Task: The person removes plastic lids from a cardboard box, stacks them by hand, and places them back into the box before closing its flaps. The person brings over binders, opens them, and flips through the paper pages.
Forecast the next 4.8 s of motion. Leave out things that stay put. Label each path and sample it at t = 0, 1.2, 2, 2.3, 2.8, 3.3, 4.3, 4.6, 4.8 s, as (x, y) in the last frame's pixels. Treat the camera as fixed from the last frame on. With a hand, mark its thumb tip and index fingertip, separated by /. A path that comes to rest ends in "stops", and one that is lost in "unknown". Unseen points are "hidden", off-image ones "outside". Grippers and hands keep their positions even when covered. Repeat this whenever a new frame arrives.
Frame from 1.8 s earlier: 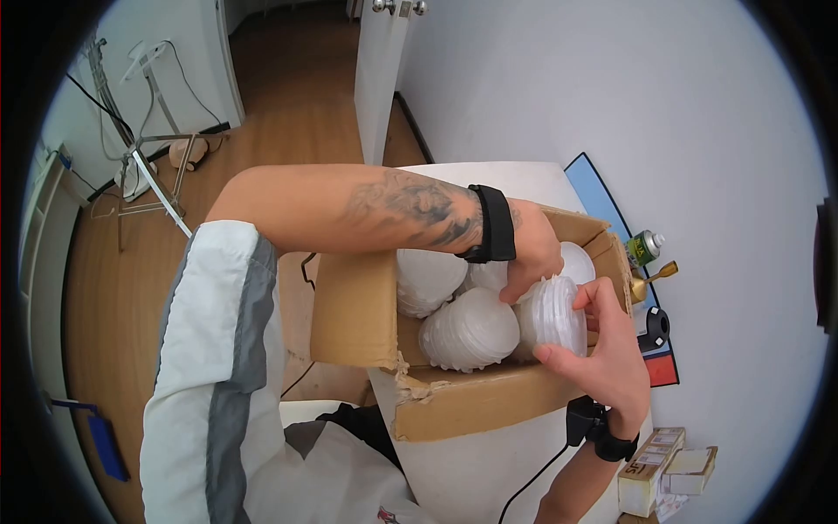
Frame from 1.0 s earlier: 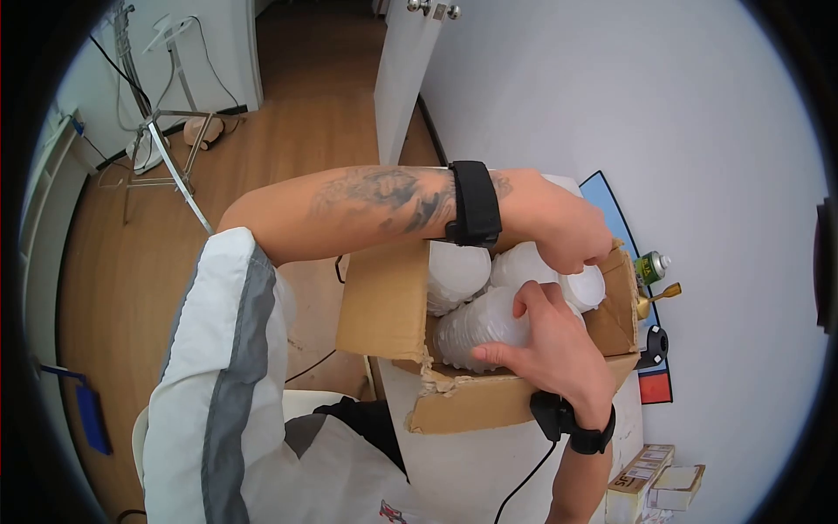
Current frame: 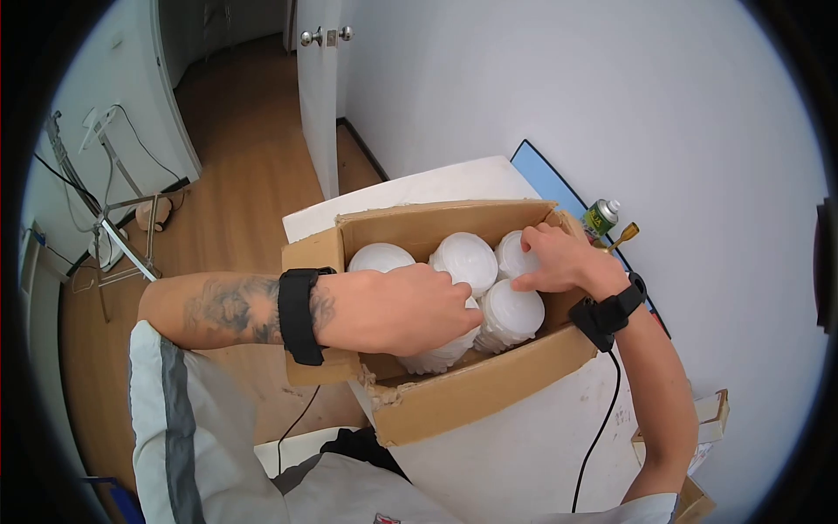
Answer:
cardboard box with shipping labels: (456, 312) (485, 364) (562, 453) (567, 461) (582, 466) (608, 448) (581, 334) (539, 256) (529, 238)
left hand: (430, 341)/(440, 314) (406, 294)/(403, 263) (538, 387)/(543, 342) (536, 369)/(556, 346) (536, 404)/(551, 368) (566, 379)/(581, 361) (492, 422)/(512, 352) (481, 305)/(485, 237) (479, 256)/(478, 203)
right hand: (522, 282)/(534, 247) (615, 380)/(609, 365) (637, 507)/(649, 474) (624, 515)/(629, 496) outside (635, 505)/(666, 487) (479, 508)/(514, 453) (515, 522)/(532, 487) outside

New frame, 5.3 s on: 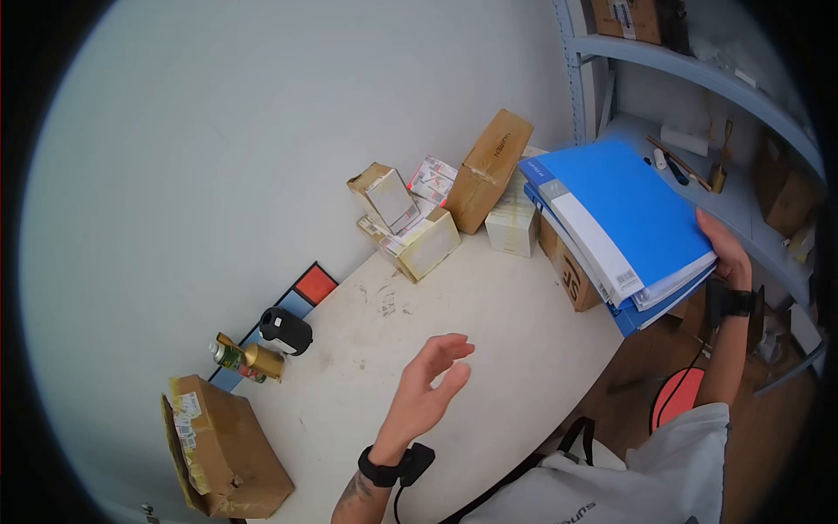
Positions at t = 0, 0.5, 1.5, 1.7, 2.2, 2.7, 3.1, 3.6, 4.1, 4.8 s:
blue binder with printed pages: (626, 220) (587, 244) (397, 377) (397, 377) (348, 404) (353, 398) stops
closed blue binder: (634, 321) (589, 396) (370, 392) stops
left hand: (465, 364)/(464, 338) (553, 344)/(520, 300) (390, 459)/(343, 423) (383, 453)/(342, 418) (331, 468)/(340, 467) (441, 435)/(419, 407) (434, 414)/(378, 394) (340, 436)/(318, 423) (446, 406)/(397, 385) (374, 424)/(340, 399)
right hand: (703, 205)/(699, 211) (694, 284)/(702, 243) (400, 280)/(403, 288) (407, 277)/(400, 282) (389, 301)/(382, 283) (381, 383)/(351, 367) (401, 325)/(390, 295) (388, 291)/(389, 277) (399, 306)/(395, 293) (401, 308)/(394, 299)

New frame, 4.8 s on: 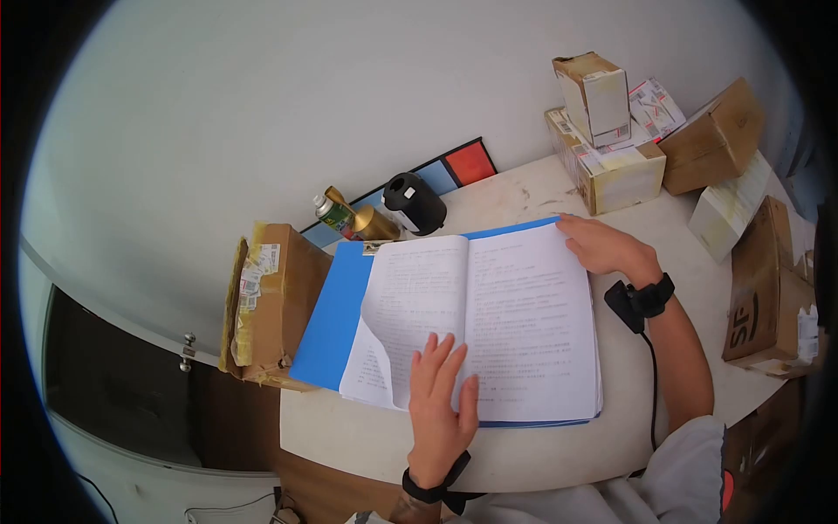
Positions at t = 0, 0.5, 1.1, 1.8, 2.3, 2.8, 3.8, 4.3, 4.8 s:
left hand: (474, 384)/(450, 338) (497, 380)/(480, 345) (564, 396)/(525, 343) (556, 399)/(517, 343) (448, 371)/(438, 339) (572, 397)/(533, 342) (568, 401)/(523, 345) (407, 371)/(390, 344) (568, 406)/(523, 349)
right hand: (568, 244)/(563, 226) (569, 223)/(565, 204) (565, 232)/(563, 220) (566, 233)/(562, 220) (572, 216)/(568, 196) (567, 229)/(562, 216) (569, 223)/(561, 215) (573, 215)/(565, 204) (573, 226)/(563, 216)

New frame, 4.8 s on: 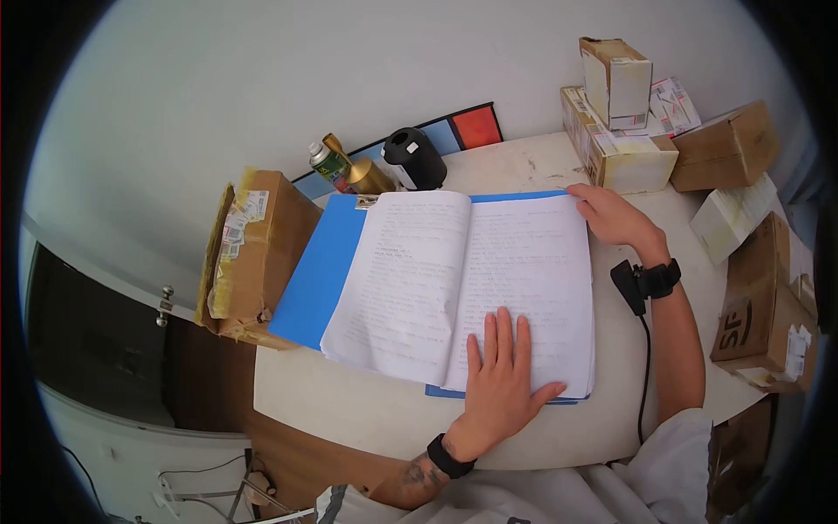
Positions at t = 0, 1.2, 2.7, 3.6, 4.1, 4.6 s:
left hand: (562, 384)/(520, 320) (502, 356)/(495, 317) (414, 329)/(405, 295) (502, 400)/(511, 331) (499, 371)/(506, 342) (344, 359)/(324, 334)
right hand: (581, 202)/(571, 190) (582, 203)/(574, 191) (584, 203)/(578, 187) (575, 225)/(573, 197) (588, 200)/(581, 183) (577, 223)/(576, 196)

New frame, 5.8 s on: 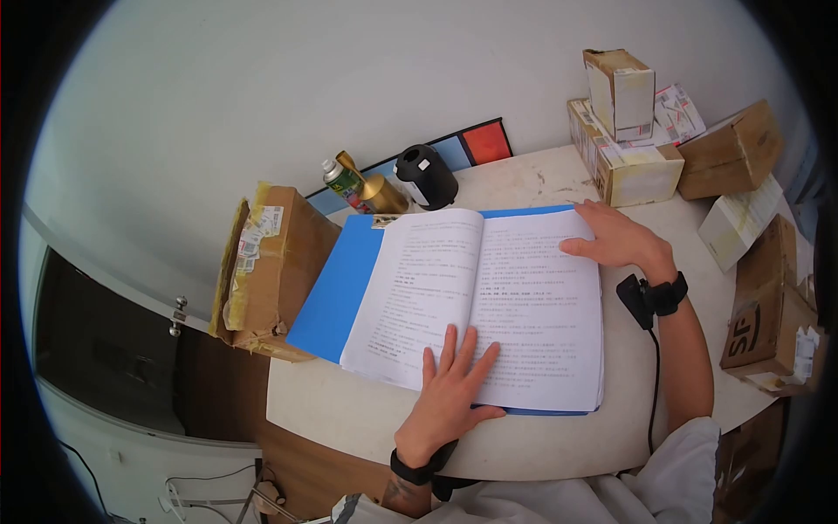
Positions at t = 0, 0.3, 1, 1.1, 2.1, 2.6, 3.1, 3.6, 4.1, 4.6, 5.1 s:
left hand: (501, 412)/(492, 344) (485, 406)/(492, 360) (468, 364)/(459, 362) (444, 359)/(440, 360) (505, 398)/(497, 354) (376, 371)/(355, 346) (507, 407)/(491, 352) (489, 395)/(489, 362) (387, 364)/(363, 345) (511, 407)/(505, 354) (497, 411)/(498, 367)
right hand: (562, 245)/(581, 211) (571, 226)/(579, 209) (592, 201)/(600, 210) (589, 208)/(599, 223) (567, 242)/(573, 256) (575, 215)/(588, 218) (571, 262)/(589, 199) (574, 220)/(585, 205) (583, 222)/(582, 203) (575, 268)/(587, 211) (578, 231)/(583, 212)

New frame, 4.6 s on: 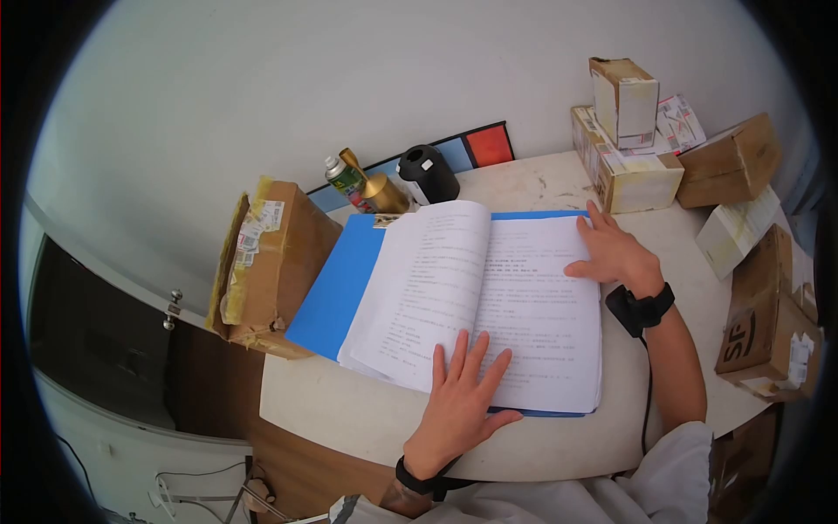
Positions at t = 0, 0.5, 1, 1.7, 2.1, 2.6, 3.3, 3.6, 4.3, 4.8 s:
left hand: (510, 407)/(506, 355) (497, 411)/(498, 367) (484, 377)/(482, 365) (390, 367)/(372, 346) (501, 404)/(502, 361) (503, 406)/(502, 363) (452, 363)/(441, 353) (387, 363)/(350, 328) (525, 457)/(531, 437) (498, 410)/(493, 351)
right hand: (575, 272)/(588, 216) (579, 235)/(584, 217) (593, 211)/(590, 205) (590, 228)/(599, 231) (581, 245)/(582, 213) (586, 239)/(584, 213) (593, 222)/(589, 209) (583, 242)/(586, 213) (555, 289)/(545, 288) (533, 300)/(529, 264)

